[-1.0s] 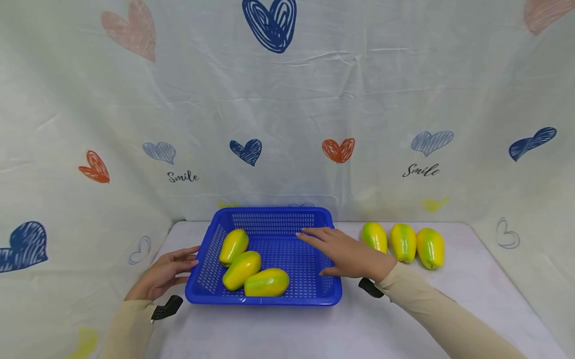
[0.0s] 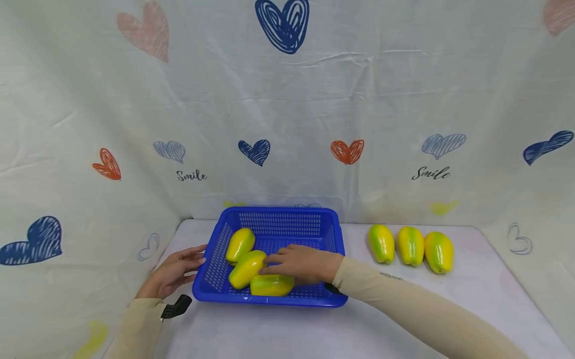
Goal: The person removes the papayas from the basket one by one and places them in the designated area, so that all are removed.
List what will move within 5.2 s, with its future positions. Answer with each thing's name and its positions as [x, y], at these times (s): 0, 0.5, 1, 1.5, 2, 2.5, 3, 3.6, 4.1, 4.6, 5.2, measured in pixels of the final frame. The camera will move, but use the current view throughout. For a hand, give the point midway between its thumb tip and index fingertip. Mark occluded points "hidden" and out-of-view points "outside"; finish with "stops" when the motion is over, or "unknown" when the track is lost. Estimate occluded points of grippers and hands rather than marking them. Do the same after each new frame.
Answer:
yellow-green papaya: [272, 285] [272, 285] [281, 284] [284, 282] [288, 283] [291, 281] [297, 272] [321, 250] [349, 245] [373, 259] [390, 276]
right hand: [271, 283] [266, 286] [279, 288] [281, 289] [282, 288] [286, 287] [290, 278] [312, 257] [342, 252] [367, 263] [384, 280]

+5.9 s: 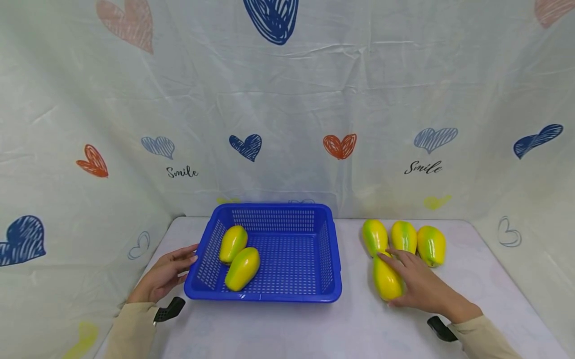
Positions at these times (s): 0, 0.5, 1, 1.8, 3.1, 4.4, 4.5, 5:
right hand: [382, 283] [383, 282] [383, 281] [383, 280] [361, 256] [281, 255] [276, 257] [258, 261]

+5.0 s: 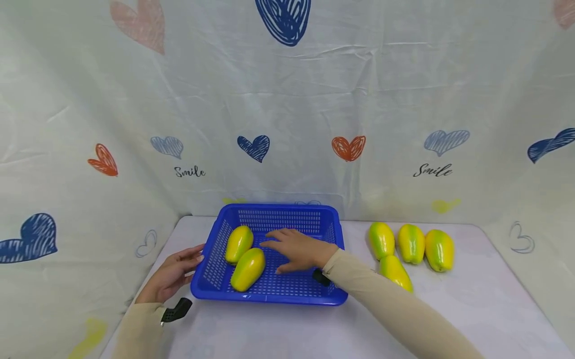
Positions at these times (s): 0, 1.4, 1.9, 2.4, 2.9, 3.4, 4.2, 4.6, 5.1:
yellow-green papaya: [248, 269] [252, 270] [266, 270] [274, 272] [274, 275] [275, 277] [282, 272] [290, 259] [311, 247]
right hand: [264, 262] [254, 276] [259, 275] [271, 277] [273, 278] [271, 285] [274, 279] [281, 265] [304, 255]

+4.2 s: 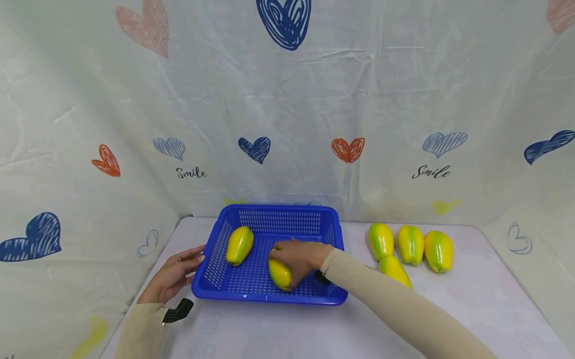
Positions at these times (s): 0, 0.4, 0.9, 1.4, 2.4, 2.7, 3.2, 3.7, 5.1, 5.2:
yellow-green papaya: [282, 272] [291, 260] [312, 248] [338, 244] [396, 256] [411, 258] [425, 267] [432, 278] [427, 286] [427, 286]
right hand: [275, 279] [281, 265] [304, 255] [332, 250] [390, 262] [405, 266] [421, 275] [428, 287] [424, 296] [424, 296]

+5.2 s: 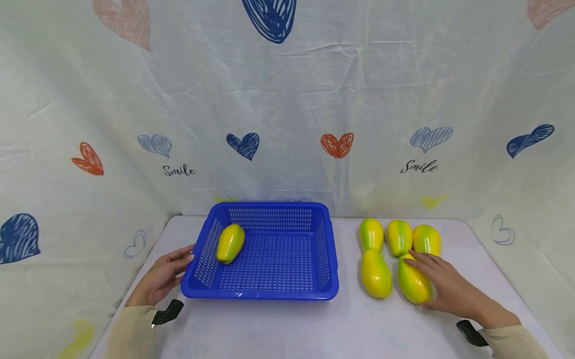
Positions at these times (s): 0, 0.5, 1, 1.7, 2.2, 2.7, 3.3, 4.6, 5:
yellow-green papaya: [414, 279] [414, 279] [408, 277] [403, 272] stops
right hand: [413, 289] [411, 289] [406, 285] [405, 280] [391, 271] [375, 265] [357, 258] [314, 254] [298, 253]

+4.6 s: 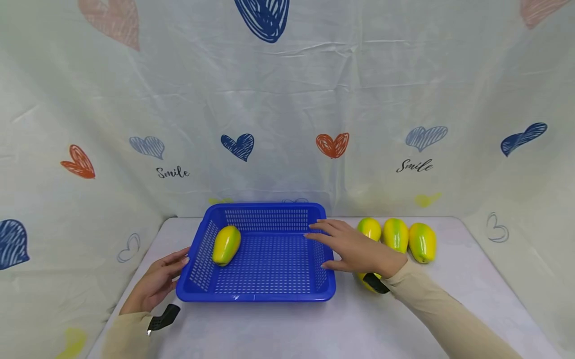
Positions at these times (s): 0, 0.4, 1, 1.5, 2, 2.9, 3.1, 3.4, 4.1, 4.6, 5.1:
yellow-green papaya: [226, 245] [226, 245] [226, 245] [226, 245] [226, 245] [226, 245] [225, 245] [224, 247] [223, 255] [225, 260] [231, 266]
right hand: [311, 255] [295, 255] [279, 257] [263, 255] [246, 252] [228, 248] [225, 247] [219, 247] [216, 259] [218, 266] [224, 269]

